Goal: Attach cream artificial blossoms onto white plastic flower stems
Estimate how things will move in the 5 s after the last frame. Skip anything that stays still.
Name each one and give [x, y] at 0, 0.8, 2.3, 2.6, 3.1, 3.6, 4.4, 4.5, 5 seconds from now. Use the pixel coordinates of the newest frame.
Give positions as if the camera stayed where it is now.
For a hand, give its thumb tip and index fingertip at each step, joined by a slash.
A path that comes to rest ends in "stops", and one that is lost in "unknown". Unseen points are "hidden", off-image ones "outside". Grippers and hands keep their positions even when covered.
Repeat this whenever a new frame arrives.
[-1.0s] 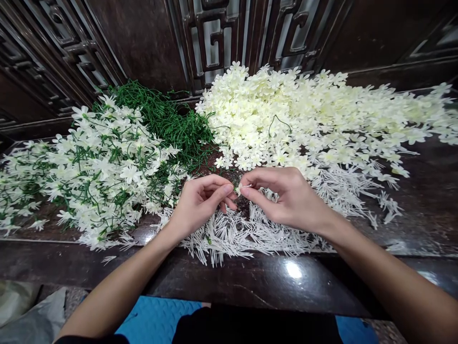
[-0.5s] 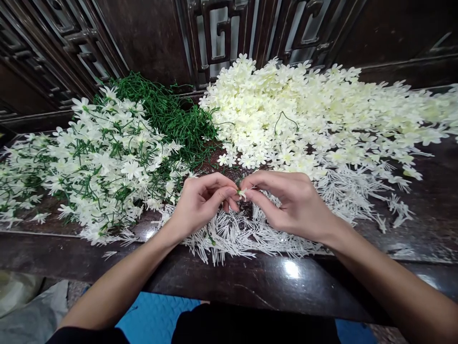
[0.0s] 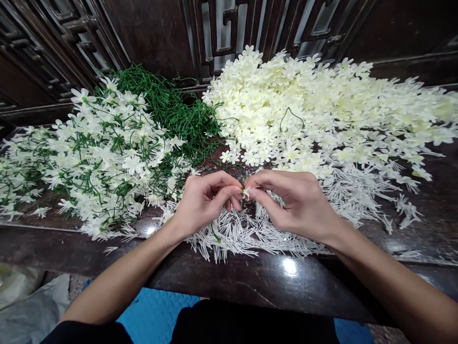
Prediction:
green branched plastic stem: [237, 193] [244, 185] hidden hidden hidden hidden hidden hidden [227, 175]
cream artificial blossom: hidden [260, 158] [242, 181] [232, 171] [239, 178] [243, 182] [247, 183] stops
left hand: [243, 188]/[244, 195] [243, 182]/[246, 177] [241, 183]/[242, 178] [231, 172]/[233, 167] [237, 180]/[239, 176] [243, 188]/[249, 181] [241, 186]/[247, 180] [241, 185]/[246, 180] [220, 164]/[219, 160]
right hand: [252, 190]/[245, 197] [268, 161]/[263, 153] [247, 188]/[247, 178] [249, 188]/[246, 191] [252, 189]/[246, 193] [250, 189]/[242, 193] [241, 198]/[237, 184] [243, 192]/[240, 190] [246, 184]/[247, 186]

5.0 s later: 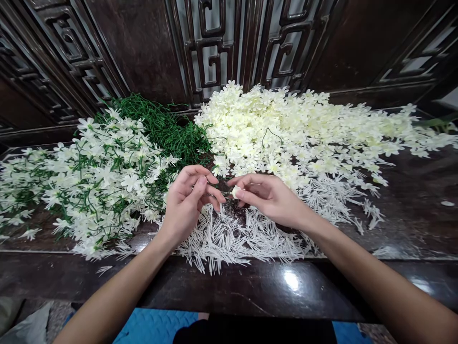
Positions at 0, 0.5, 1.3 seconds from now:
green branched plastic stem: [217, 189] [216, 186] [227, 192]
cream artificial blossom: hidden [205, 161] [217, 171]
left hand: [210, 179]/[210, 176] [223, 189]/[224, 176] [227, 193]/[232, 194]

